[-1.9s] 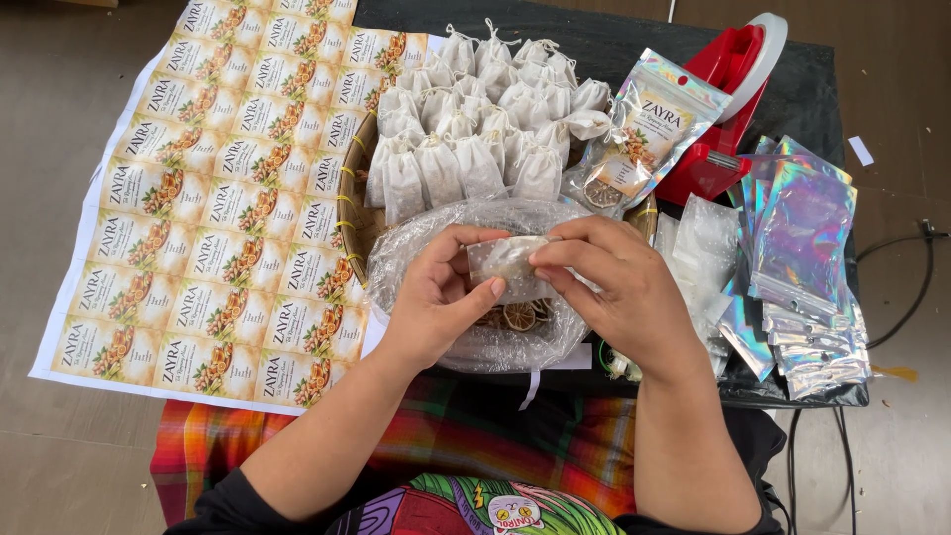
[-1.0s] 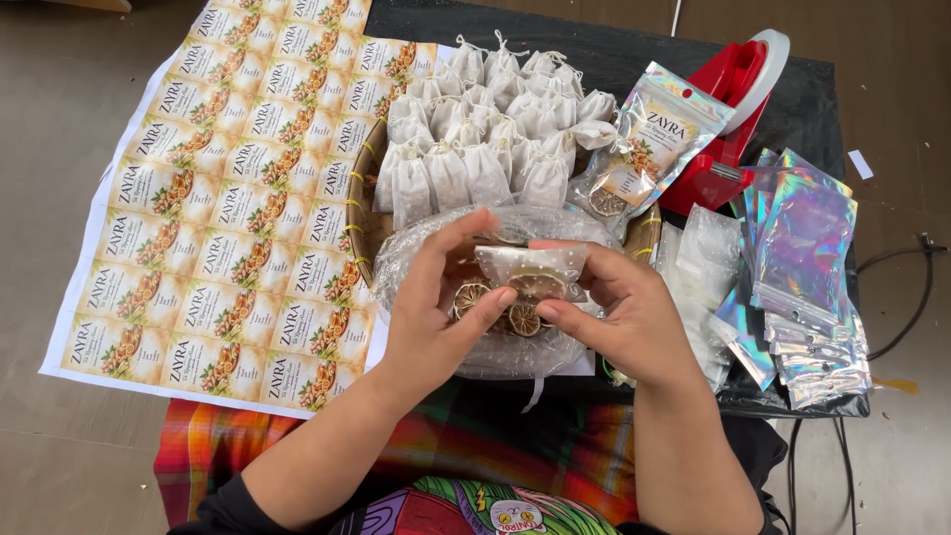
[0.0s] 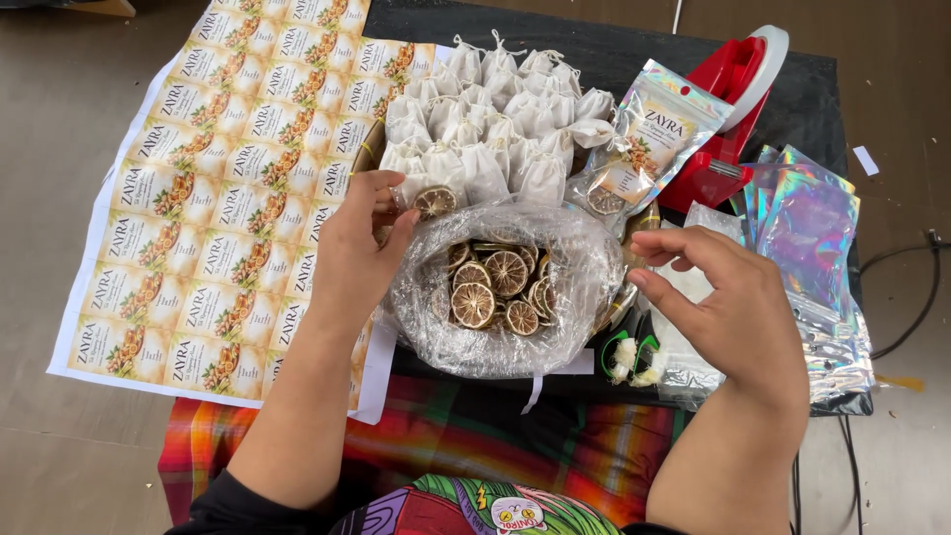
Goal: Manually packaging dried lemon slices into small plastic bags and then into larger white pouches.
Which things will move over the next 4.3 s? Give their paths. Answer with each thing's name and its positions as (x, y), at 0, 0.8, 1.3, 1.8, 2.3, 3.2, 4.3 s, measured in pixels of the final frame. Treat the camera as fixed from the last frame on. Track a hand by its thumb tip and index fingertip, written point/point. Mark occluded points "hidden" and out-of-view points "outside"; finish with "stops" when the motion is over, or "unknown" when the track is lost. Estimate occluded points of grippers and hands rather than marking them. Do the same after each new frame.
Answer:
small clear packet with lemon slice and sachet: (429, 192) hidden hidden hidden (399, 192) stops
sheet of ZAYRA labels: (235, 213) (235, 213) (235, 213) (437, 239) (189, 249) (200, 228) (201, 210)
small dotted clear plastic bag: hidden (764, 253) (800, 264) (712, 307) (522, 305) (344, 318) (495, 276)
left hand: (413, 216)/(399, 183) (706, 369)/(713, 362) (701, 351)/(699, 347) (691, 345)/(697, 278) (316, 246)/(290, 190) (288, 246)/(257, 193) (471, 269)/(465, 218)
right hand: (634, 274)/(634, 246) (850, 252)/(780, 248) (853, 287)/(820, 272) (737, 308)/(746, 308) (559, 295)/(560, 269) (412, 365)/(346, 325) (508, 303)/(510, 296)

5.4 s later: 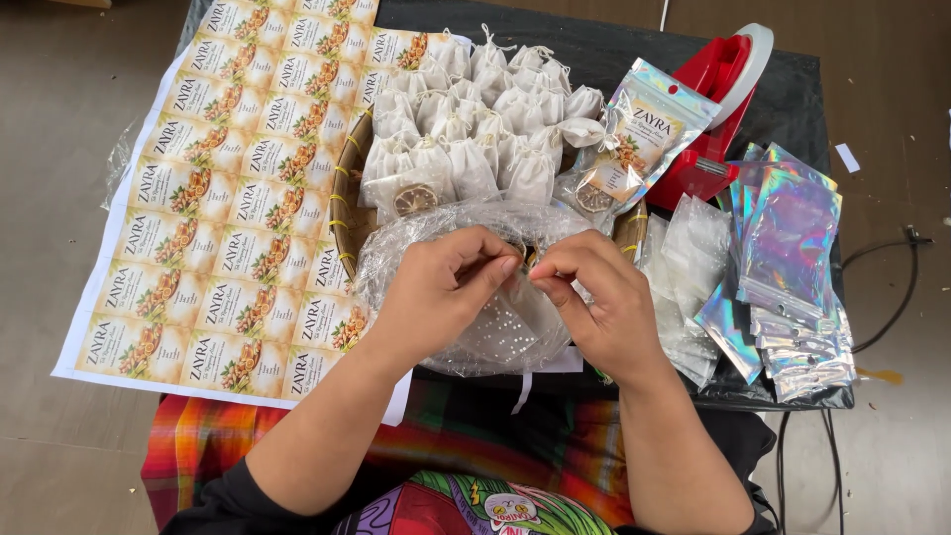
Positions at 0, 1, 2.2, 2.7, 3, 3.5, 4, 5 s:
small dotted clear plastic bag: (520, 305) (496, 313) (503, 329) (513, 306) (511, 252) (514, 261) (512, 258) (528, 246)
left hand: (510, 261)/(517, 269) (499, 241)/(504, 251) (511, 259)/(517, 257) (509, 267)/(511, 243) (503, 269)/(491, 236) (493, 256)/(496, 244) (519, 272)/(511, 233) (526, 266)/(522, 216)
right hand: (536, 270)/(531, 273) (612, 338)/(604, 333) (595, 359)/(586, 353) (540, 271)/(534, 260) (556, 236)/(559, 226) (524, 269)/(526, 263) (544, 263)/(525, 260) (551, 275)/(542, 226)

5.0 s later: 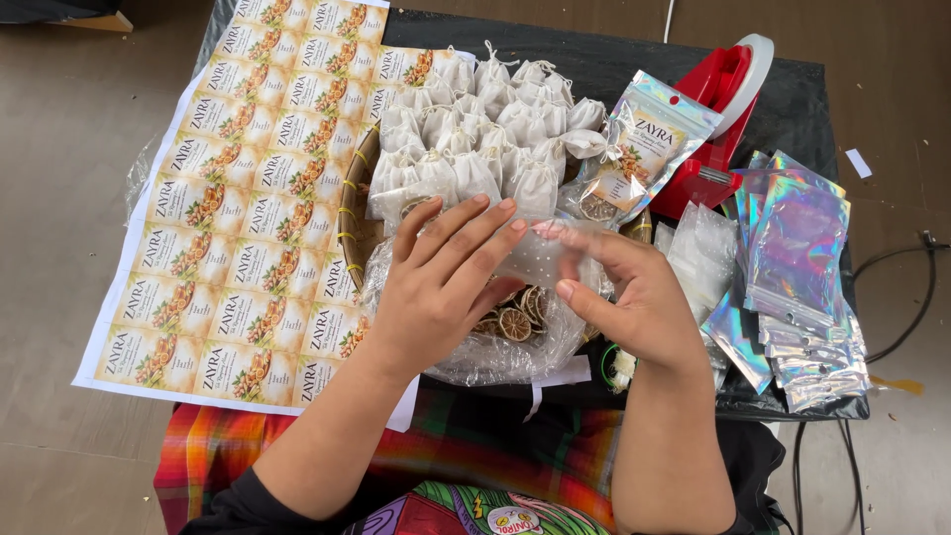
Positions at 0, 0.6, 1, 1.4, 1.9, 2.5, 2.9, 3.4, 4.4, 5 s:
small dotted clear plastic bag: (532, 256) (527, 249) (520, 258) (514, 249) (508, 234) (495, 228) stops
white drawstring sachet: (584, 144) (584, 144) (584, 144) (584, 144) (582, 147) (566, 239) (555, 268) (508, 289) (485, 293) (504, 294)
left hand: (530, 276)/(525, 226) (524, 278)/(514, 227) (527, 307)/(514, 229) (525, 297)/(506, 225) (512, 282)/(486, 196) (496, 266)/(461, 186) (503, 249)/(456, 171) (511, 277)/(507, 250) (481, 274)/(494, 268) (520, 291)/(526, 275)
right hand: (555, 284)/(545, 236) (541, 284)/(531, 252) (534, 286)/(524, 258) (598, 221)/(606, 200) (591, 160)/(596, 144) (587, 230)/(593, 219) (574, 268)/(577, 245) (519, 303)/(530, 269) (594, 264)/(600, 258) (535, 281)/(538, 287)

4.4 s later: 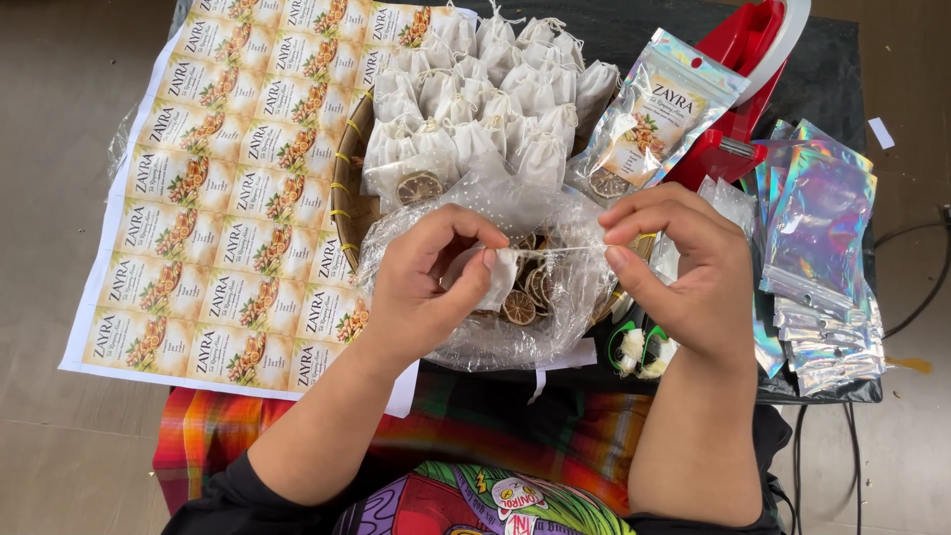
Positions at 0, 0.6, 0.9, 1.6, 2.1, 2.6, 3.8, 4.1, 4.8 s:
white drawstring sachet: (487, 278) (508, 280) (502, 287) (488, 287) (521, 274) (564, 300) (538, 260) (535, 252) (521, 257)
left hand: (483, 257)/(497, 250) (525, 275)/(532, 258) (525, 279)/(529, 268) (506, 262)/(513, 264) (519, 264)/(526, 257) (524, 282)/(533, 268) (520, 288)/(522, 273) (504, 267)/(498, 251) (499, 290)/(488, 283)
right hand: (606, 246)/(612, 240) (541, 265)/(544, 271) (540, 269)/(541, 281) (541, 292)/(559, 221) (540, 278)/(548, 287) (529, 293)/(531, 299) (520, 304)/(525, 312) (522, 290)/(523, 298) (520, 279)/(519, 285)

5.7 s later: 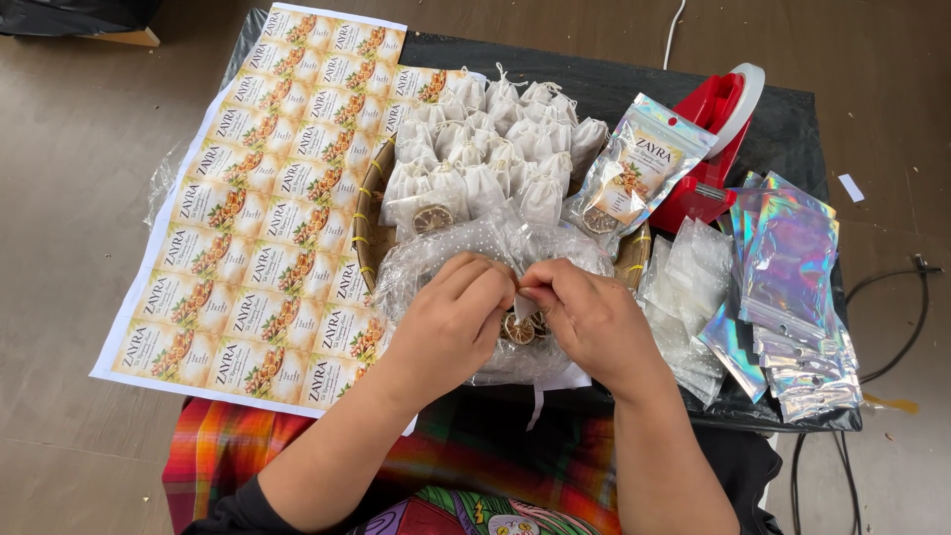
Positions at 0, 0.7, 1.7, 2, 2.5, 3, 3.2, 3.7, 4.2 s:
white drawstring sachet: (529, 297) (538, 277) (538, 251) (528, 246) (515, 253) stops
left hand: (501, 289)/(506, 309) (515, 303)/(490, 294) (513, 285)/(488, 299) (513, 284)/(486, 300) (513, 281)/(492, 295) (517, 284)/(497, 295) (518, 285)/(510, 291) (513, 279)/(525, 287) (518, 278)/(527, 285)
right hand: (528, 288)/(529, 289) (527, 288)/(531, 288) (522, 279)/(515, 274) (524, 275)/(522, 277) (528, 282)/(527, 284) (527, 287)/(528, 290) stops

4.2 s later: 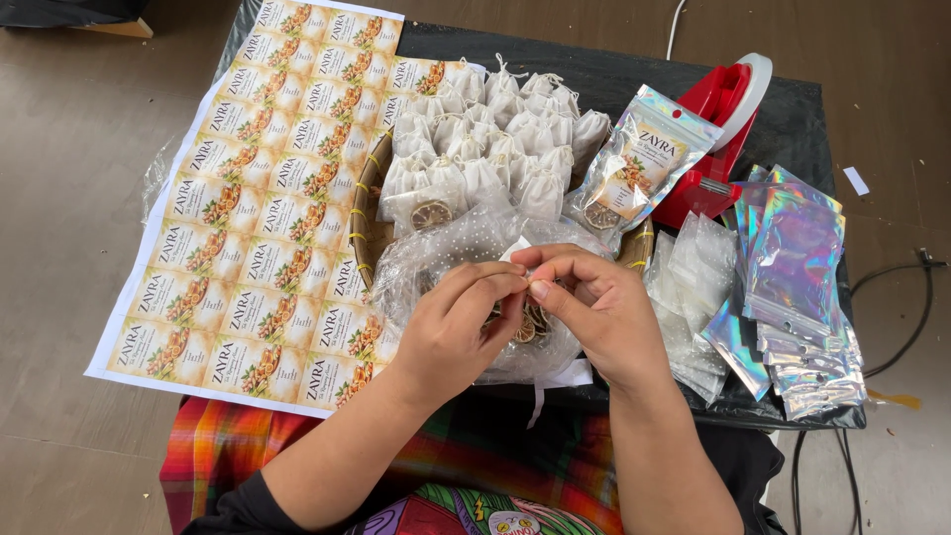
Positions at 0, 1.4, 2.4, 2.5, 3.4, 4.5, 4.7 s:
white drawstring sachet: (520, 254) (540, 282) (537, 280) (537, 280) (534, 281) (557, 304) (556, 304)
left hand: (517, 276)/(527, 283) (518, 300)/(512, 299) (517, 298)/(511, 299) (516, 300)/(511, 299) (510, 304)/(507, 302) (518, 295)/(516, 297) (518, 299)/(516, 300)
right hand: (531, 284)/(534, 287) (523, 295)/(517, 293) (527, 294)/(520, 301) (527, 292)/(520, 299) (524, 296)/(521, 304) (526, 293)/(530, 294) (527, 291)/(534, 298)

